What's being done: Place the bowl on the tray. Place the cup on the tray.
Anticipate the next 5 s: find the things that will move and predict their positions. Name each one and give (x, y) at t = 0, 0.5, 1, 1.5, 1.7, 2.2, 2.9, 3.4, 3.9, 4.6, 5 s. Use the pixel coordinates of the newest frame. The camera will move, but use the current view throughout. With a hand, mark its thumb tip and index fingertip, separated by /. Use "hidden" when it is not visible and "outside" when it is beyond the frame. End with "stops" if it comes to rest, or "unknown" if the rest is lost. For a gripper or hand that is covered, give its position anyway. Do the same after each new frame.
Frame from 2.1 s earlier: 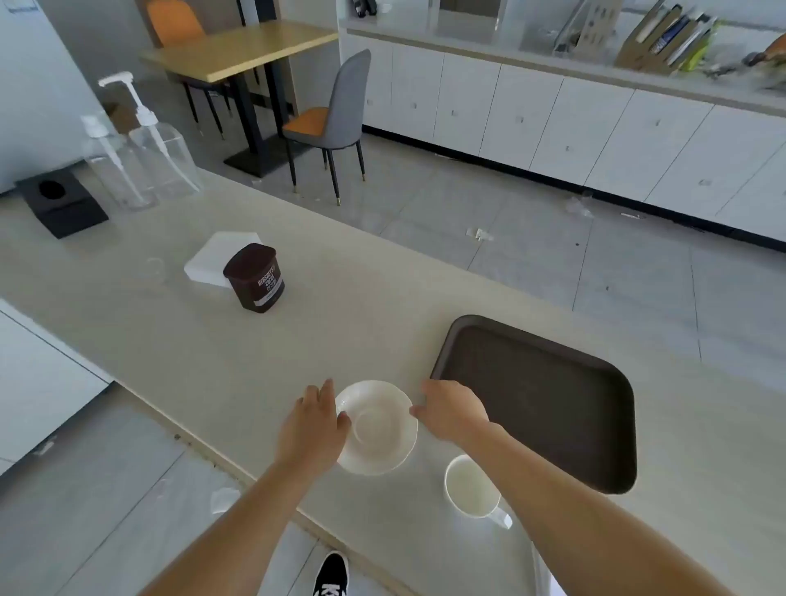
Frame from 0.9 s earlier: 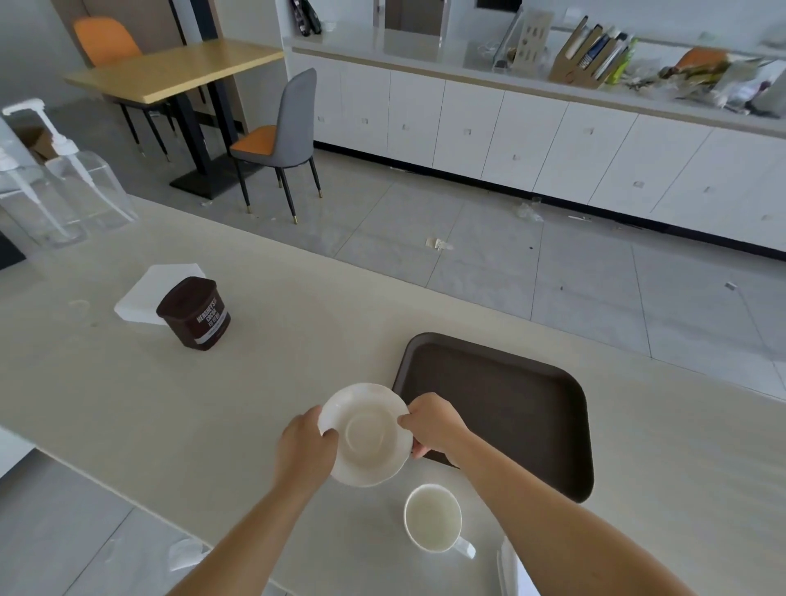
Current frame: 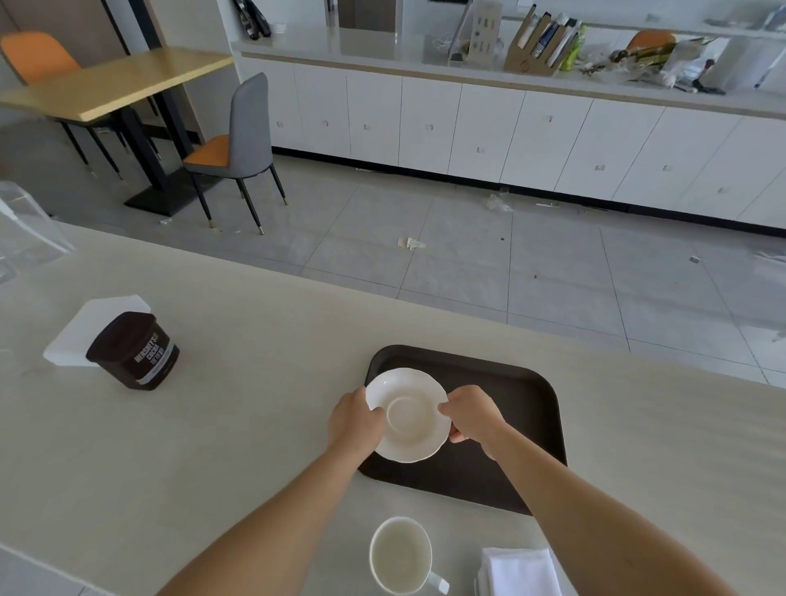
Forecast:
white shallow bowl: (408, 415) (409, 405) stops
white cup with handle: (402, 557) (402, 557) (402, 557) (402, 557) (402, 557) (402, 557) (402, 557) (402, 557) (407, 534) (464, 442) (461, 447)
left hand: (373, 409)/(375, 406) (381, 397)/(375, 389) (395, 398)/(377, 380) (393, 399)/(387, 384) (390, 403)/(389, 390) (369, 419)/(375, 412) (340, 475)/(325, 436) stops
right hand: (446, 407)/(443, 412) (448, 398)/(440, 399) (453, 403)/(438, 405) (446, 409)/(435, 399) (440, 406)/(438, 396) (446, 417)/(448, 402) (455, 528)/(441, 516) (428, 580)/(431, 565) (438, 555)/(440, 563) (490, 459)/(487, 460) (486, 469)/(490, 457)

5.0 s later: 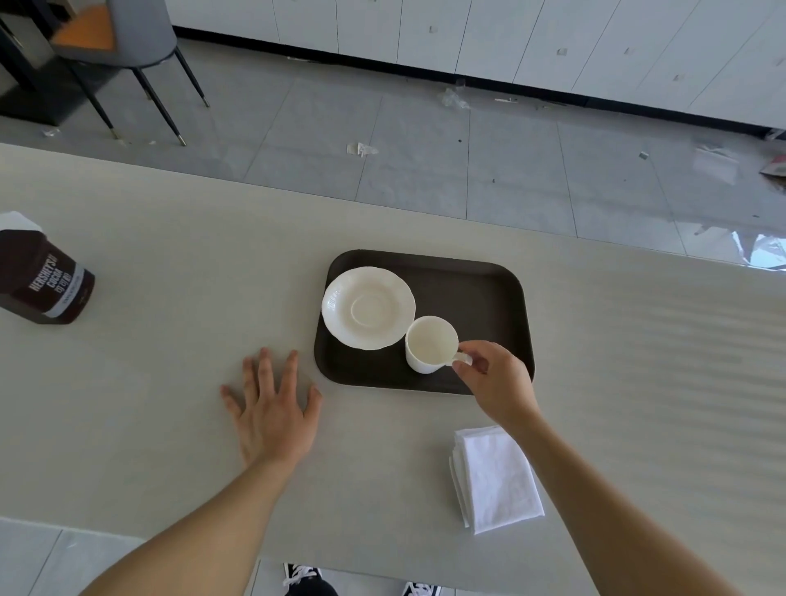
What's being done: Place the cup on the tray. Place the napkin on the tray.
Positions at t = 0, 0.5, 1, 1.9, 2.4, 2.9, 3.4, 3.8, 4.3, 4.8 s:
folded white napkin: (496, 478) (496, 478) (496, 478) (498, 473) (512, 413) (532, 372) (516, 344) (511, 342) (513, 345) (505, 346)
left hand: (309, 389)/(288, 356) (309, 388)/(289, 355) (380, 424)/(369, 400) (470, 460)/(459, 467) (498, 422)/(469, 413) (510, 388)/(511, 380) (511, 368)/(494, 355) (525, 380)/(496, 345) (509, 417)/(510, 372) (362, 399)/(362, 372)
right hand: (457, 361)/(460, 350) (479, 371)/(483, 351) (524, 436)/(526, 420) (517, 467)/(530, 474) (540, 421)/(555, 428) (557, 376)/(567, 379) (542, 347)/(548, 349) (533, 349)/(543, 351) (551, 338)/(554, 325) (495, 317)/(490, 310)

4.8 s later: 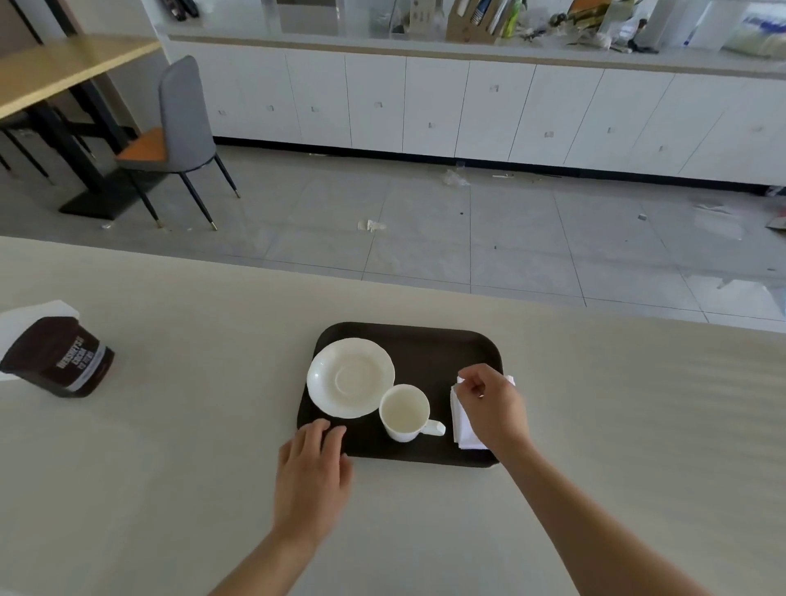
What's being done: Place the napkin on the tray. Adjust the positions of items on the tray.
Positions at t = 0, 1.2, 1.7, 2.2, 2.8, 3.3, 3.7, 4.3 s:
white shallow bowl: (350, 377) (349, 378) (354, 361) (352, 356) stops
left hand: (337, 469)/(338, 441) (267, 413)/(257, 390) stops
right hand: (464, 385)/(459, 378) (395, 367)/(392, 367) (399, 357)/(396, 357) (392, 354)/(393, 355) (388, 363)/(391, 359) (385, 359)/(391, 358) (446, 394)/(437, 393) (432, 420)/(436, 425)

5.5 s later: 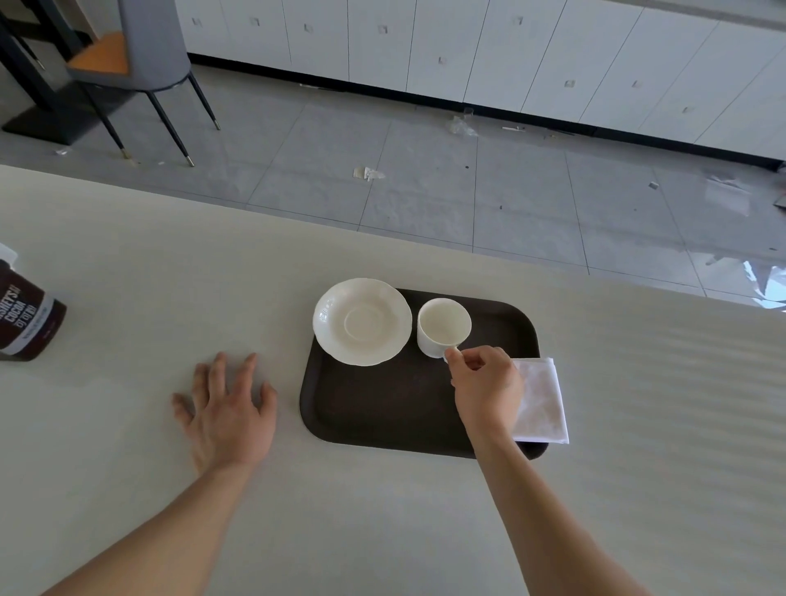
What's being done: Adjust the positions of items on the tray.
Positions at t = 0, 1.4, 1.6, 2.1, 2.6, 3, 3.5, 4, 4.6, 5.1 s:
folded white napkin: (528, 399) (528, 399) (528, 399) (528, 399) (520, 400) (503, 381) (498, 367) (496, 362) (494, 346) (493, 345)
right hand: (452, 345)/(456, 365) (436, 350)/(439, 363) (435, 350)/(440, 363) (507, 384)/(505, 385) (550, 411)/(550, 423) (535, 393)/(531, 396) (501, 397)/(511, 375) (488, 401)/(475, 372) (490, 378)/(473, 353) (464, 372)/(476, 320)

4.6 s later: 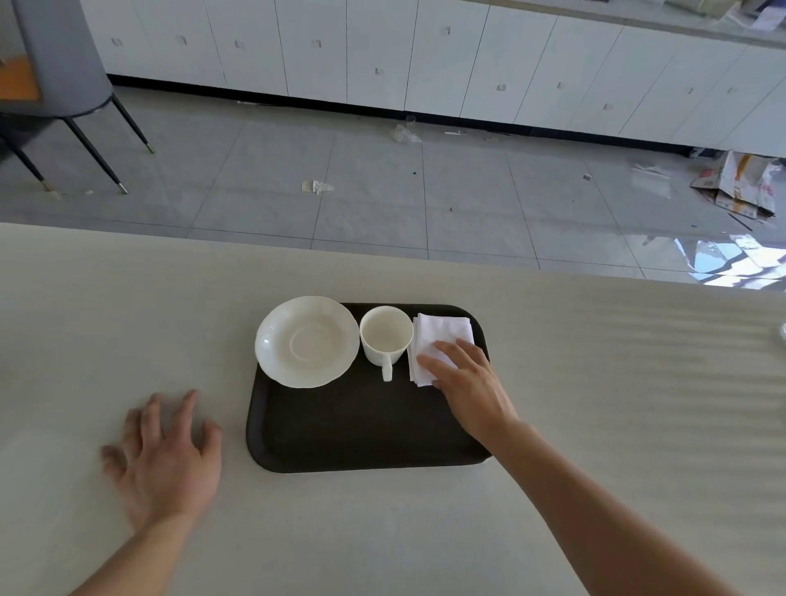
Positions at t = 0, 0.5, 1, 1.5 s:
right hand: (442, 382)/(424, 360) (416, 379)/(423, 326) (416, 382)/(422, 326) (417, 382)/(420, 334)

